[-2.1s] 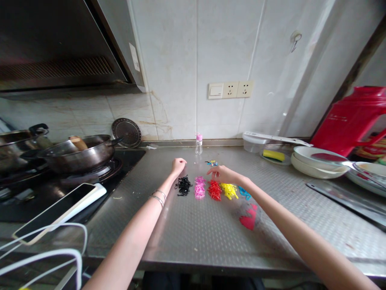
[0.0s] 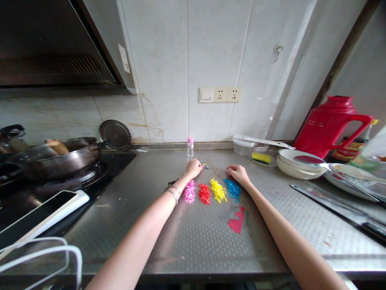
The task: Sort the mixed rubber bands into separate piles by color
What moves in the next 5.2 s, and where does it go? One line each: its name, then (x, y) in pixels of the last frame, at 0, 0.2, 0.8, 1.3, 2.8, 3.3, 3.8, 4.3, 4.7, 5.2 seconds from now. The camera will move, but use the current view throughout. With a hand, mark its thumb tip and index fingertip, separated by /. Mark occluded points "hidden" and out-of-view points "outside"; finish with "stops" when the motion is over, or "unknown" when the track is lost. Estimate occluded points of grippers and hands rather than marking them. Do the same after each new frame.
yellow rubber band: (203, 165) (203, 165) (201, 166) (213, 177) hidden hidden hidden hidden hidden hidden
yellow rubber band: hidden hidden hidden hidden hidden (205, 164) (212, 173) hidden hidden hidden
left hand: (203, 166)/(202, 169) (203, 166)/(202, 168) (202, 165)/(202, 167) (212, 175)/(211, 176) (181, 163)/(180, 169) (180, 163)/(180, 169) (180, 163)/(180, 169) (180, 163)/(180, 169) (181, 165)/(181, 169) (192, 166)/(194, 165)
right hand: (230, 170)/(226, 170) (230, 170)/(226, 170) (230, 170)/(226, 170) (229, 170)/(226, 170) (210, 161)/(206, 159) (208, 163)/(203, 160) (215, 174)/(210, 170) (225, 168)/(222, 168) stops

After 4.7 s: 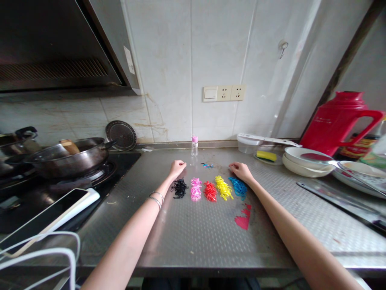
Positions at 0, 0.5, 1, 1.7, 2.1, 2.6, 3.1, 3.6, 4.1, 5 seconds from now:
black rubber band: hidden (203, 164) (203, 164) (180, 170) (180, 180) hidden hidden hidden hidden hidden
left hand: (186, 164)/(186, 167) (197, 164)/(198, 163) (200, 162)/(201, 164) (179, 169)/(179, 171) (178, 179)/(179, 180) (171, 170)/(174, 169) stops
right hand: (232, 167)/(229, 167) (232, 168)/(229, 167) (232, 168)/(229, 167) (232, 168)/(229, 168) (232, 168)/(229, 169) (225, 167)/(223, 166) (213, 166)/(211, 165) (214, 166)/(213, 167) (216, 166)/(215, 166) (217, 168)/(212, 164)

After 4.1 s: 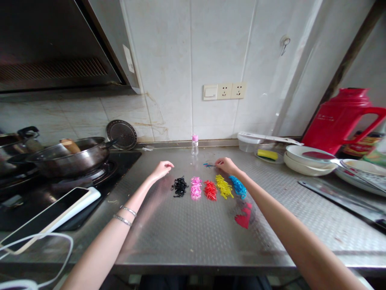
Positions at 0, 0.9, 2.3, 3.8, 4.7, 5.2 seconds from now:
pink rubber band: hidden hidden (210, 166) (214, 167) (194, 178) hidden
left hand: (170, 168)/(174, 168) (171, 169)/(174, 169) (183, 170)/(185, 170) (214, 168)/(211, 170) (194, 177)/(194, 178) (184, 163)/(183, 166)
right hand: (217, 165)/(215, 165) (217, 167)/(213, 163) (243, 172)/(238, 169) (244, 172)/(239, 170) (244, 172)/(239, 170) (240, 169)/(235, 169)

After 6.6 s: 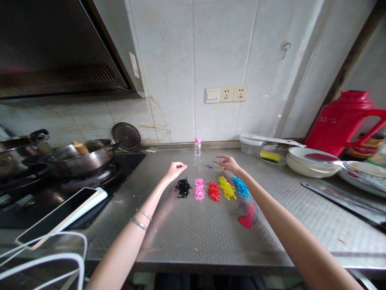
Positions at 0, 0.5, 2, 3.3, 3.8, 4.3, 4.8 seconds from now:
black rubber band: (215, 163) (190, 179) hidden hidden hidden hidden hidden
blue rubber band: hidden hidden (208, 165) (216, 167) (229, 168) hidden hidden
left hand: (188, 166)/(187, 169) (184, 164)/(184, 168) (190, 165)/(190, 166) (215, 167)/(217, 170) (227, 167)/(226, 166) (181, 161)/(183, 163) (179, 162)/(182, 163)
right hand: (218, 163)/(216, 158) (195, 178)/(188, 172) (241, 168)/(238, 167) (243, 169)/(239, 167) (243, 169)/(239, 167) (243, 170)/(239, 168) (239, 168)/(235, 168)

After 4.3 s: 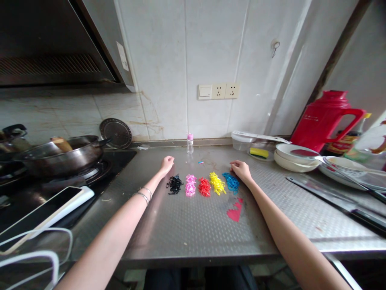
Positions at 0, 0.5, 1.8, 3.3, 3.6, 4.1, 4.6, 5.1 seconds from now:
blue rubber band: (202, 163) (202, 163) (202, 163) (202, 163) (202, 163) (202, 163) (201, 162) (226, 173)
left hand: (173, 159)/(175, 160) (171, 159)/(174, 160) (171, 159)/(174, 162) (171, 160)/(175, 162) (173, 160)/(176, 162) (196, 162)/(197, 162) (199, 162)/(199, 164) (225, 172)/(226, 173)
right hand: (233, 167)/(230, 165) (229, 164)/(226, 164) (203, 161)/(199, 160) (229, 162)/(224, 157) (233, 165)/(228, 162) stops

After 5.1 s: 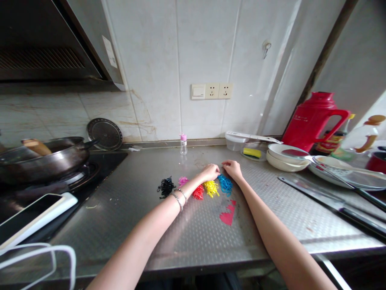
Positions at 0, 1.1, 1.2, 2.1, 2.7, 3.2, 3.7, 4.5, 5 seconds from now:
small clear bottle with pink cap: (183, 145) (183, 145) (183, 145) (183, 145) (182, 145) (189, 147) (189, 155) (190, 161) (190, 161)
left hand: (219, 173)/(219, 174) (169, 164)/(171, 165) (169, 165)/(171, 166) (166, 165)/(169, 168) (166, 166)/(169, 168) (167, 166)/(170, 168) (185, 164)/(182, 155) (191, 168)/(189, 166) (193, 166)/(191, 164)
right hand: (226, 165)/(222, 164) (225, 166)/(222, 165) (225, 166)/(221, 166) (191, 143)/(193, 133) (181, 144)/(180, 136) (191, 144)/(192, 137) (192, 152)/(192, 143) (188, 154)/(189, 149) (186, 156)/(191, 140)

